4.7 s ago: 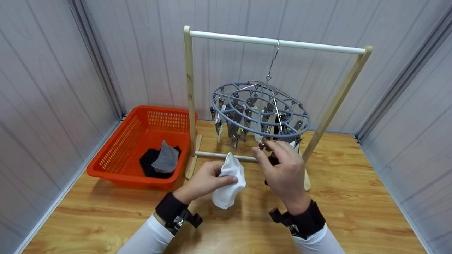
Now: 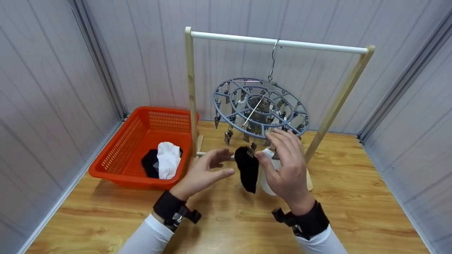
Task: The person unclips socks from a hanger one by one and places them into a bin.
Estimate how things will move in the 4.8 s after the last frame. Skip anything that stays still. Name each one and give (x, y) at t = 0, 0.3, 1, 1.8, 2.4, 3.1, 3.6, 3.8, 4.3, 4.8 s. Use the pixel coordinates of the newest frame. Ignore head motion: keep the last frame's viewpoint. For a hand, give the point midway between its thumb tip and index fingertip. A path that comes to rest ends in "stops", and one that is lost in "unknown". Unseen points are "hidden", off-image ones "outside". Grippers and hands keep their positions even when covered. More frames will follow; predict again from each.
black sock: (247, 169) (247, 169) (240, 177) (240, 182) (241, 184) (241, 184) (240, 183) (240, 184) (238, 188) (234, 185)

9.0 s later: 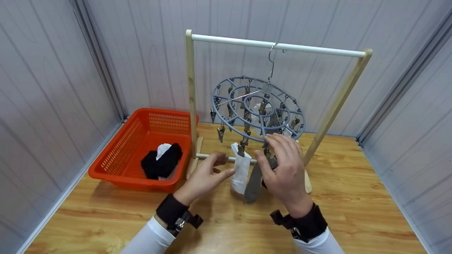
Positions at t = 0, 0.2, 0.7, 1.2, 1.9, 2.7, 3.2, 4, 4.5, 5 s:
white sock: (240, 170) (238, 170) (233, 174) (235, 179) (238, 183) (238, 186) stops

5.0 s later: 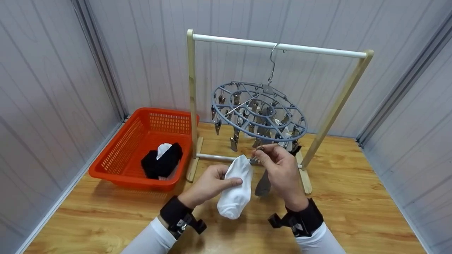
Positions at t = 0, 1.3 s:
white sock: (235, 187) (221, 179)
left hand: (238, 179) (226, 170)
right hand: (254, 150) (273, 138)

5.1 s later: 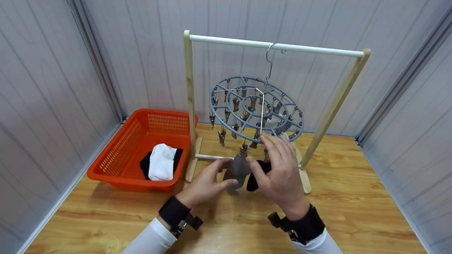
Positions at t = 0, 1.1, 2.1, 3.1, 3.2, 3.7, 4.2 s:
grey sock: (237, 171) (234, 183) (235, 185) (232, 187) (230, 191) (229, 191) (220, 181)
left hand: (233, 169) (238, 177) (235, 181) (233, 181) (233, 181) (233, 181) (224, 171)

